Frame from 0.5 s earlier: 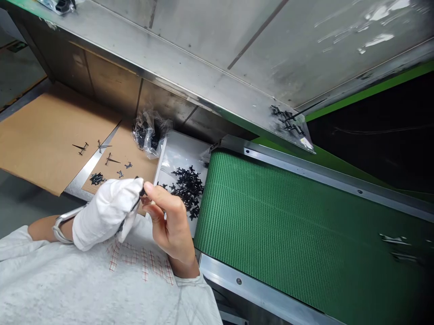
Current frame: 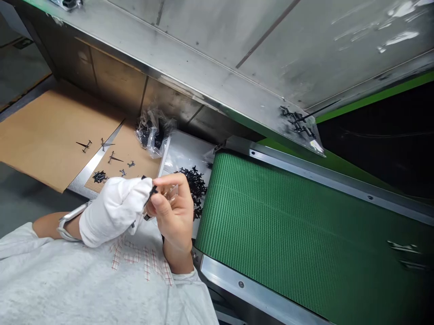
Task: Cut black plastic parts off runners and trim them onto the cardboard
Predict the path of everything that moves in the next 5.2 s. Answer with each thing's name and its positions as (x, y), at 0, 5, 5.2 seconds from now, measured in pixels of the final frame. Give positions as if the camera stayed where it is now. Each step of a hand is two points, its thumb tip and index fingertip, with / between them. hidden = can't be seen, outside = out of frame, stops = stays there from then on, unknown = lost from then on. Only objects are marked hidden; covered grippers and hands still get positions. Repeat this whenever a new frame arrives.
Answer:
metal utility knife: (161, 200) (154, 208) (160, 211)
right hand: (152, 197)/(152, 183) (150, 214)/(150, 184) (156, 217)/(157, 190)

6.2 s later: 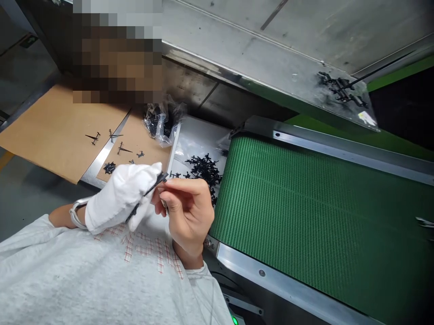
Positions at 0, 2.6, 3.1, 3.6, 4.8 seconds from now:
metal utility knife: (163, 204) (188, 200) (194, 193) hidden hidden
small bunch of black plastic parts: (160, 180) (164, 180) (172, 181) stops
left hand: (164, 163)/(135, 199) (168, 161)/(167, 174) (168, 186)/(162, 191) unknown
right hand: (162, 194)/(164, 186) (152, 195)/(167, 182) (164, 188)/(178, 173) (168, 193)/(174, 167) (166, 186)/(166, 162)

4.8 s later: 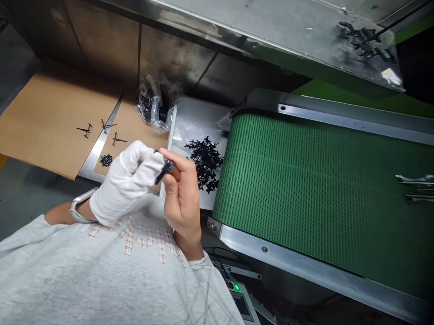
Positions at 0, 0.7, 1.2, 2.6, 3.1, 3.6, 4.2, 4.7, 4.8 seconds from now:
left hand: (173, 154)/(149, 171) (164, 157)/(152, 171) (160, 157)/(147, 173) (159, 156)/(148, 171) (163, 155)/(147, 170) (159, 159)/(147, 171) (167, 160)/(152, 169) (161, 157)/(149, 169) (163, 157)/(150, 170)
right hand: (162, 176)/(159, 149) (163, 185)/(163, 150) (168, 182)/(161, 152) (168, 186)/(163, 150) (162, 189)/(161, 148) (165, 188)/(162, 152) (164, 188)/(161, 153) (164, 188)/(160, 154) (166, 182)/(162, 153)

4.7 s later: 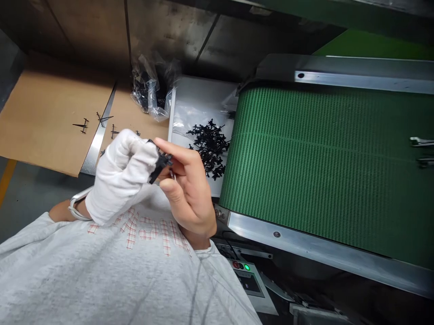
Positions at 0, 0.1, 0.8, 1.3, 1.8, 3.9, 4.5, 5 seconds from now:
metal utility knife: (173, 177) (173, 171) (164, 176) (156, 186) (156, 185) (148, 167) (133, 145) (140, 145)
small bunch of black plastic parts: (161, 162) (163, 164) (161, 164) (163, 163) (163, 162) (113, 157) hidden hidden
left hand: (152, 146)/(142, 161) (154, 146)/(143, 162) (150, 145)/(140, 160) (150, 144)/(143, 159) (154, 142)/(143, 158) (117, 143)/(114, 141) (114, 155)/(111, 151) (113, 149)/(109, 148)
right hand: (159, 181)/(152, 144) (161, 175)/(155, 142) (157, 169)/(149, 141) (157, 173)/(146, 143) (153, 177)/(144, 140) (135, 159)/(134, 159) (128, 147)/(133, 144) unknown

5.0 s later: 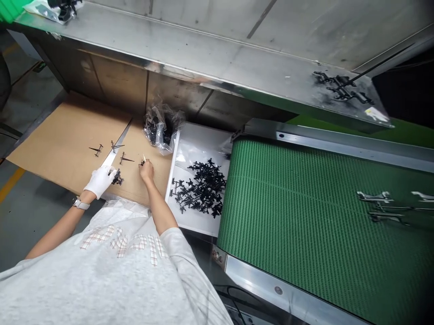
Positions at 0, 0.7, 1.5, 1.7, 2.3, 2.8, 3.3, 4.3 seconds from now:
metal utility knife: (144, 172) (163, 179) (177, 188) (175, 186) (171, 189) (176, 190) (185, 195) (183, 189)
small black plastic part: (137, 170) (140, 169) (148, 178) (149, 180) (151, 183) (151, 182) (145, 189) (151, 187)
small black plastic part: (144, 164) (151, 171) (157, 182) (154, 182) (145, 189) (144, 189) (145, 197) (140, 198)
left hand: (118, 172)/(115, 171) (146, 173)/(146, 177) (155, 179)/(150, 184) (157, 181)/(154, 182) (158, 184)/(152, 188) (156, 184)/(156, 188) (151, 189)/(146, 197) (159, 191)/(150, 199)

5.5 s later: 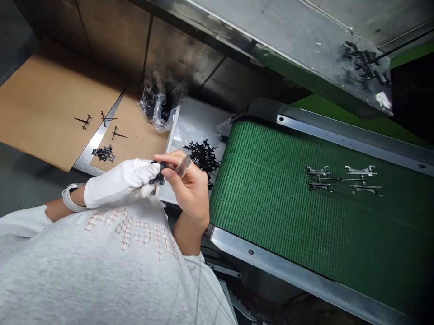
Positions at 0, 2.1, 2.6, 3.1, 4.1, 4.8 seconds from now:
metal utility knife: (182, 168) (166, 195) (165, 191) (166, 192) (166, 190) (192, 178)
small black plastic part: (161, 175) (158, 185) (156, 183) (156, 183) (155, 184) (163, 174)
left hand: (161, 178)/(154, 180) (154, 179)/(141, 199) (157, 177)/(141, 197) (158, 176)/(143, 200) (151, 178)/(147, 197) (155, 176)/(144, 186)
right hand: (161, 168)/(151, 159) (166, 201)/(167, 162) (165, 195)/(161, 158) (164, 199)/(161, 161) (164, 196)/(155, 165) (167, 171)/(157, 163)

